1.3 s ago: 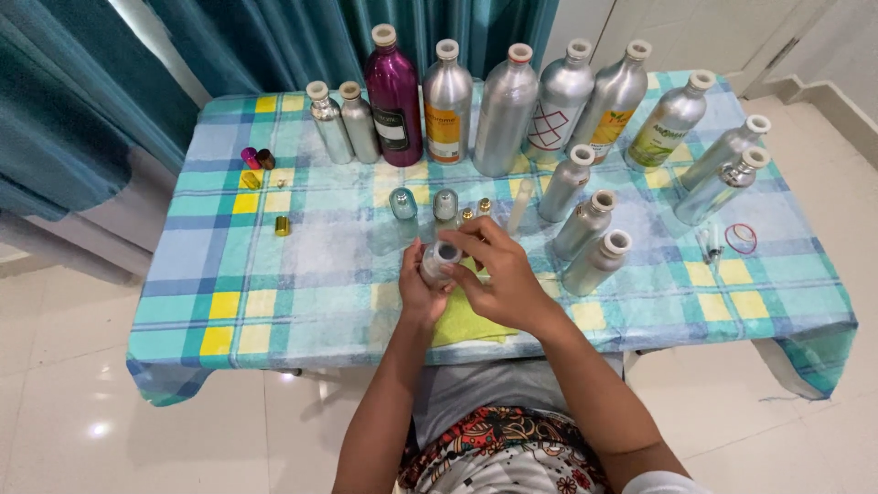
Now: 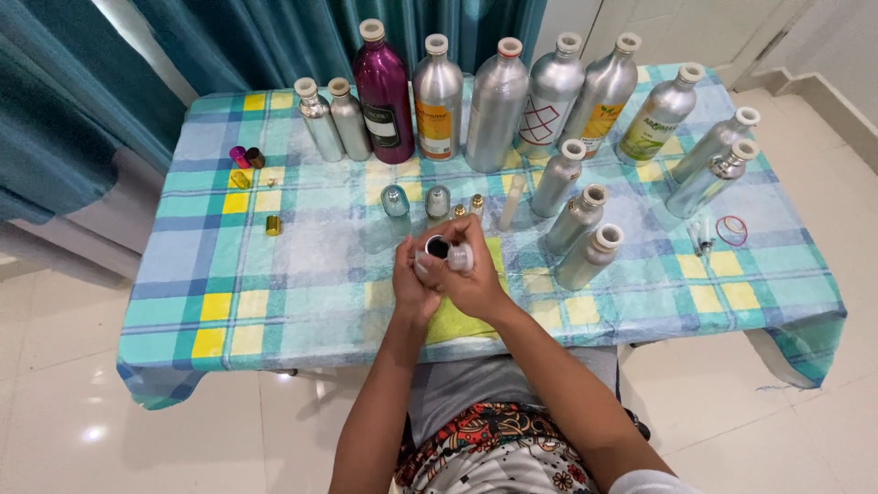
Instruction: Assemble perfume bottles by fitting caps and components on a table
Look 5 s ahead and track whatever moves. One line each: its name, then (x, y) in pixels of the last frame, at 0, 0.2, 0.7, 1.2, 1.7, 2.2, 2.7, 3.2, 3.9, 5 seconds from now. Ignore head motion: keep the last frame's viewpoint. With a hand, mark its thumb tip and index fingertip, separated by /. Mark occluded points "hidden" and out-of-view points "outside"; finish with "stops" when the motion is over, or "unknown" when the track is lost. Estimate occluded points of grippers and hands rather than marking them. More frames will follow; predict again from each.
white plastic bottle stopper: (461, 257) (466, 244) (472, 222) (437, 245) stops
right hand: (421, 257)/(446, 240) (435, 238)/(453, 230) (463, 220)/(474, 212) (427, 269)/(424, 230) (430, 265)/(430, 235) (426, 271)/(435, 237) (428, 275)/(452, 231) (425, 268)/(450, 243) (423, 267)/(449, 234) (423, 268)/(446, 236)

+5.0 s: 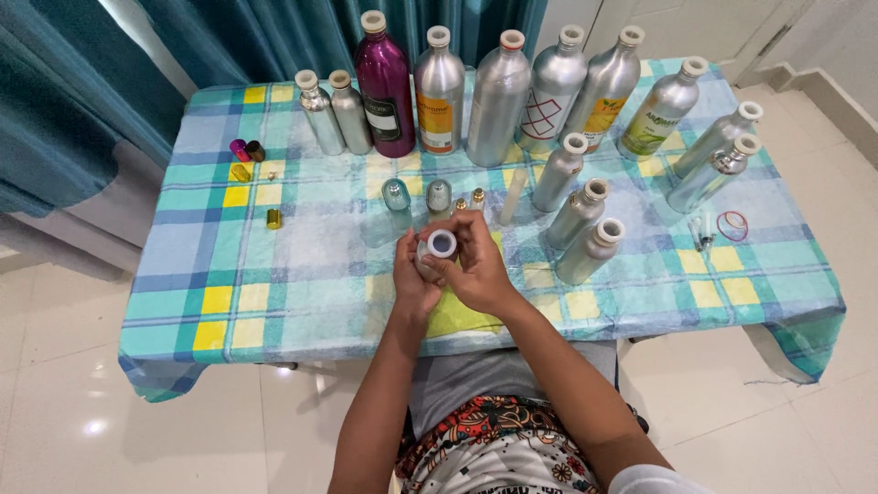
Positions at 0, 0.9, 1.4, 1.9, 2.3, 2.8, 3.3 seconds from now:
small aluminium bottle: (429, 259) (432, 261) (433, 258) (432, 265) (431, 266) (435, 264) (514, 109)
white plastic bottle stopper: (442, 243) (445, 243) (446, 240) (444, 253) (448, 256) (446, 240) (542, 39)
right hand: (423, 261)/(447, 229) (427, 259)/(452, 232) (429, 259)/(451, 229) (431, 273)/(440, 240) (428, 263)/(448, 245) (432, 254)/(437, 229) (511, 53)/(544, 31)

